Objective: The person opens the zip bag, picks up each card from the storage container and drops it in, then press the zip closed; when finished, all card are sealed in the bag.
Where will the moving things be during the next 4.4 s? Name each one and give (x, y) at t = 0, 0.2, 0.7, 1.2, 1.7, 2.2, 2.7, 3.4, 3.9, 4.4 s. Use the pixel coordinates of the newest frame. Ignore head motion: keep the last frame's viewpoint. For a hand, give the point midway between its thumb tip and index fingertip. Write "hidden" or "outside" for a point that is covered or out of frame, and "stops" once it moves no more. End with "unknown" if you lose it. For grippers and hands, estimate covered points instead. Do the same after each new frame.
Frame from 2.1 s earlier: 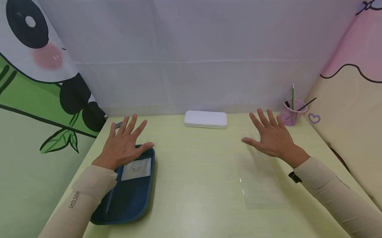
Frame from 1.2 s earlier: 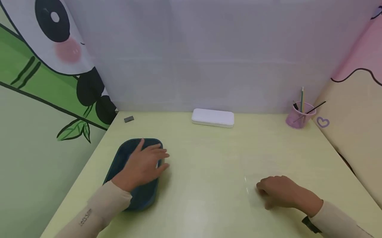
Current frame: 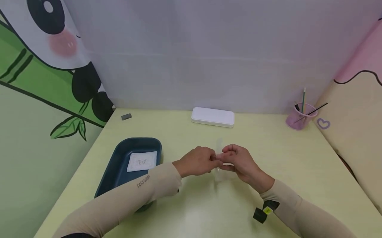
clear plastic zip bag: (218, 162) (220, 162) (218, 162) (220, 163) (223, 164) (226, 166) (225, 169) (223, 169) (222, 168) (226, 168)
left hand: (212, 165) (209, 163) (206, 164) (205, 160) (205, 162) (208, 164) (209, 165) (206, 167) (205, 167) (173, 157)
right hand: (215, 155) (215, 154) (211, 155) (214, 155) (223, 157) (221, 163) (219, 165) (217, 164) (218, 164) (220, 162)

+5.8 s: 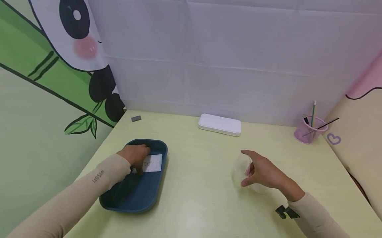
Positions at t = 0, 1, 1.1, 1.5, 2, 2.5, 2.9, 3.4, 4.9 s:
white card with printed drawing: (150, 163) (157, 144) (169, 147) (205, 155) (226, 157) (231, 160) (235, 162) (236, 164) (236, 166)
left hand: (140, 165) (148, 146) (159, 147) (194, 154) (213, 156) (219, 161) (224, 168) (225, 168) (220, 170)

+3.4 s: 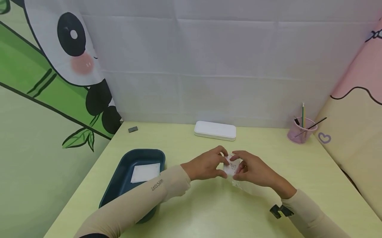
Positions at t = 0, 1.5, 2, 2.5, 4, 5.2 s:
clear plastic zip bag: (242, 178) (243, 180) (244, 176) (242, 173) (245, 172) (250, 174)
white card with printed drawing: (232, 167) (232, 169) (239, 172) (240, 170) (242, 170) (245, 170)
plain white card: (146, 173) (146, 173) (146, 173) (149, 172) (172, 153) (226, 156)
left hand: (222, 171) (217, 174) (171, 157) (142, 174) (163, 155) (216, 155)
right hand: (227, 165) (229, 175) (234, 172) (236, 173) (239, 173) (237, 160)

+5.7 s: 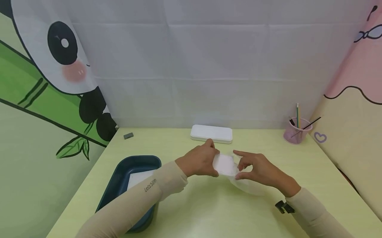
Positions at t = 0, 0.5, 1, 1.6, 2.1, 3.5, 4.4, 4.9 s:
plain white card: (224, 165) (226, 168) (229, 169) (232, 169) stops
plain white card: (141, 178) (141, 178) (141, 178) (141, 178) (141, 178) (147, 179) (150, 161) (167, 157)
left hand: (213, 165) (214, 171) (213, 168) (214, 170) (167, 165) (136, 185) (141, 164) (158, 157)
right hand: (232, 174) (229, 175) (227, 162) (228, 172) (230, 162) (231, 171) stops

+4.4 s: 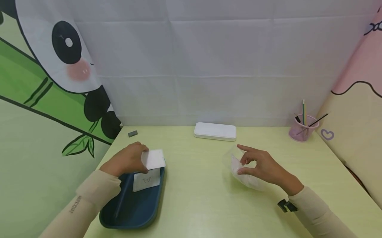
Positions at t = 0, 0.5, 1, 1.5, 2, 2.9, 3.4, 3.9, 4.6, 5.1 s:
plain white card: (153, 159) (170, 155) (195, 154) (218, 156) (228, 161) (231, 165) (234, 167) (234, 168) (236, 168) (240, 168)
left hand: (144, 162) (161, 155) (185, 155) (204, 158) (212, 162) (219, 171) (222, 175) (216, 170) (174, 162) (151, 169)

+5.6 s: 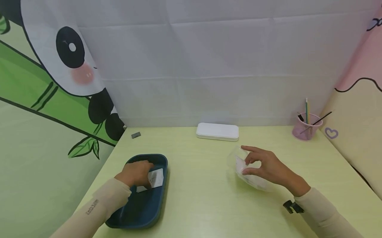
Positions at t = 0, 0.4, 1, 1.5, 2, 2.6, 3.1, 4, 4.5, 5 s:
white card with printed drawing: (152, 179) (153, 180) (153, 179) (153, 177) (153, 177) (154, 181) (153, 179) (148, 163) (167, 160) (181, 155)
left hand: (148, 178) (141, 186) (142, 183) (142, 179) (142, 176) (146, 181) (141, 176) (139, 168) (159, 163) (174, 159)

